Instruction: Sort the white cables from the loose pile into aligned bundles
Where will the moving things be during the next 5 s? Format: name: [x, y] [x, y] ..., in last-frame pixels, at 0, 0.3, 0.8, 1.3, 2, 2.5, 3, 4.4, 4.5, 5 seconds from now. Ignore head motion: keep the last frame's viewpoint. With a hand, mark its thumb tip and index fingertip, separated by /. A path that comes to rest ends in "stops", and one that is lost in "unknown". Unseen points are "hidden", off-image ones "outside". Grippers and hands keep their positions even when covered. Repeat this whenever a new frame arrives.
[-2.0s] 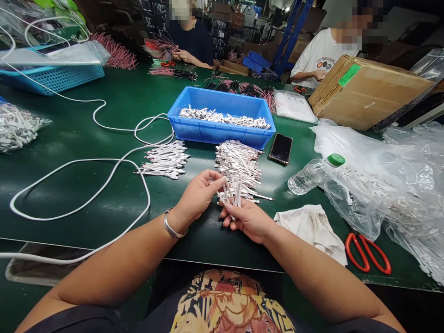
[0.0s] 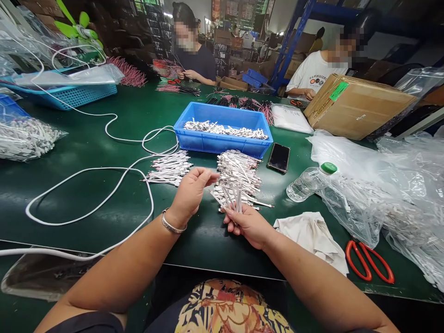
first bundle of short white cables: [232, 201] [236, 199] [235, 200] [230, 205] [227, 207] [209, 213] [206, 232] [203, 233] [205, 233] [211, 237]
white cloth rag: [312, 238] [312, 238] [312, 238] [312, 238] [312, 238] [312, 238] [312, 238] [300, 226] [302, 229] [308, 234]
left hand: [213, 171]/[215, 175] [208, 170]/[214, 177] [236, 194]/[245, 197] [240, 203]/[242, 194] [237, 199]/[243, 197] [211, 196]/[218, 193] [207, 215]/[215, 209] [203, 216]/[211, 210] [206, 216]/[214, 210] [214, 218]/[221, 211]
right hand: [226, 208]/[224, 212] [228, 205]/[225, 208] [227, 210]/[223, 212] [222, 216]/[222, 223] [221, 217]/[219, 223] [222, 227]/[221, 228] [214, 217]/[223, 222] [302, 234]/[303, 221] [291, 241]/[288, 230] [226, 241]/[221, 250]

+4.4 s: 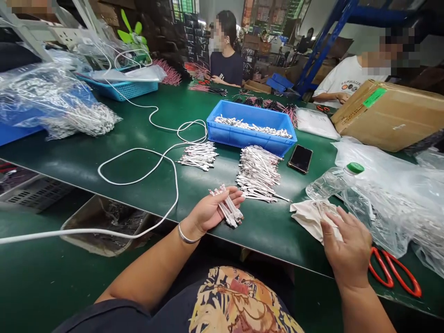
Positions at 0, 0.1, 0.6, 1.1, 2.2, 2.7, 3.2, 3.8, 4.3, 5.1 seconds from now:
first bundle of short white cables: [228, 206] [229, 206] [234, 210] [238, 211] stops
white cloth rag: [317, 218] [320, 218] [326, 224] stops
left hand: [229, 192]/[236, 189] [232, 192]/[238, 189] [239, 195]/[245, 190] [241, 197]/[248, 193] [241, 196]/[246, 190] [241, 196]/[247, 190] [240, 196]/[247, 191] [243, 198]/[249, 193] [244, 200]/[251, 194] [242, 196]/[249, 192]
right hand: [319, 223]/[322, 213] [308, 225]/[306, 217] [248, 215]/[242, 223] [252, 217]/[252, 223] [266, 210]/[258, 218] [263, 213]/[257, 223] [261, 213]/[255, 224] [262, 211]/[256, 217] [264, 211]/[257, 217] [255, 217]/[255, 226]

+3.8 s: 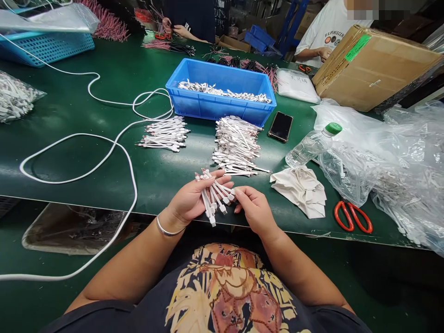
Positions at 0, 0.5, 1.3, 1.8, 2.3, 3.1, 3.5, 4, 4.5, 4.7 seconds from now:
first bundle of short white cables: [214, 194] [215, 194] [215, 193] [213, 193] [213, 192] [220, 199] stops
left hand: [216, 179]/[223, 173] [217, 180]/[225, 173] [215, 177]/[223, 171] [214, 177]/[222, 170] [213, 175]/[222, 169] [221, 180]/[231, 173] [225, 183]/[234, 175] [222, 182]/[232, 175] stops
right hand: [237, 190]/[232, 197] [240, 189]/[234, 196] [230, 197]/[231, 206] [228, 198]/[228, 213] [229, 199]/[224, 209] [233, 213]/[227, 219] [226, 223]/[220, 229] [230, 223]/[224, 229] [225, 231]/[220, 241] [226, 230]/[220, 239]

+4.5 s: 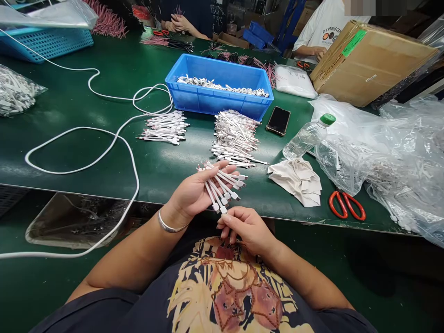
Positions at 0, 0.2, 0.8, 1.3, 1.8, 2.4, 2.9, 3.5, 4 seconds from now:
first bundle of short white cables: [220, 187] [220, 187] [219, 188] [218, 190] [219, 168] [221, 198] [220, 205] [221, 208] [219, 209]
left hand: [220, 170]/[228, 162] [220, 169]/[228, 161] [220, 170]/[229, 164] [221, 173]/[229, 166] [229, 176]/[238, 167] [228, 245]/[243, 206] [207, 220]/[206, 234] [219, 214]/[219, 236] [228, 217]/[225, 241]
right hand: [223, 215]/[219, 225] [223, 214]/[218, 223] [221, 213]/[216, 223] [231, 207]/[227, 216] [225, 220]/[213, 235] [220, 226]/[207, 220] [216, 218]/[207, 228] [217, 225]/[208, 238] [217, 230]/[212, 243]

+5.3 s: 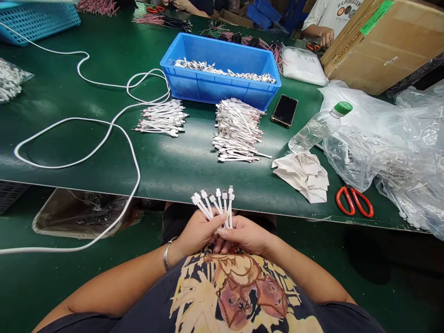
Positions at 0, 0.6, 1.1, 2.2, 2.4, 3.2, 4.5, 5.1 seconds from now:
first bundle of short white cables: [216, 205] [213, 206] [214, 205] [217, 207] [218, 208] [218, 208] [167, 138] [156, 134]
left hand: [229, 214]/[228, 225] [223, 213]/[225, 222] [225, 212]/[223, 226] [225, 217]/[228, 230] [225, 218]/[228, 231] [216, 207]/[232, 221] [181, 151]/[167, 138] [234, 155]/[236, 149]
right hand: [219, 231]/[211, 241] [221, 223]/[210, 240] [215, 230]/[205, 238] [218, 230]/[208, 238] [218, 232]/[206, 233] [216, 230]/[205, 226] [214, 240]/[207, 239] [223, 241]/[211, 239]

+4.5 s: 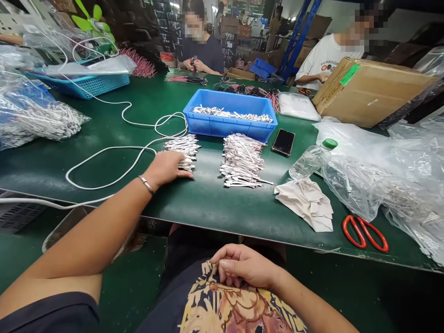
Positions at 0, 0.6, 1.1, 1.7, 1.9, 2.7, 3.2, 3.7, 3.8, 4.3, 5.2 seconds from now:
first bundle of short white cables: [185, 166] [176, 163] stops
second bundle of short white cables: [241, 180] [241, 180] [248, 172] [244, 174] [245, 178] [242, 184] [237, 184] [232, 183] [232, 184] [228, 177] [227, 165]
single short white cable: [264, 181] [264, 181] [264, 181] [260, 169] [257, 157] hidden hidden hidden hidden hidden hidden
left hand: [195, 176]/[184, 165] [240, 181]/[242, 176] [238, 176]/[240, 173] [234, 176]/[237, 175] [237, 178]/[240, 179] [244, 187]/[242, 188] [245, 188]/[244, 182] [239, 183]/[242, 182] [239, 183]/[242, 182] [239, 172]/[240, 174] [233, 147]/[236, 145]
right hand: [220, 264]/[213, 264] [229, 264]/[216, 264] [261, 204]/[256, 195] [264, 176]/[266, 178] [260, 166]/[259, 166] [244, 178]/[242, 176] [232, 194]/[235, 163] [237, 184]/[229, 165] [236, 183]/[229, 165] [248, 169]/[244, 156] [234, 183]/[235, 193]

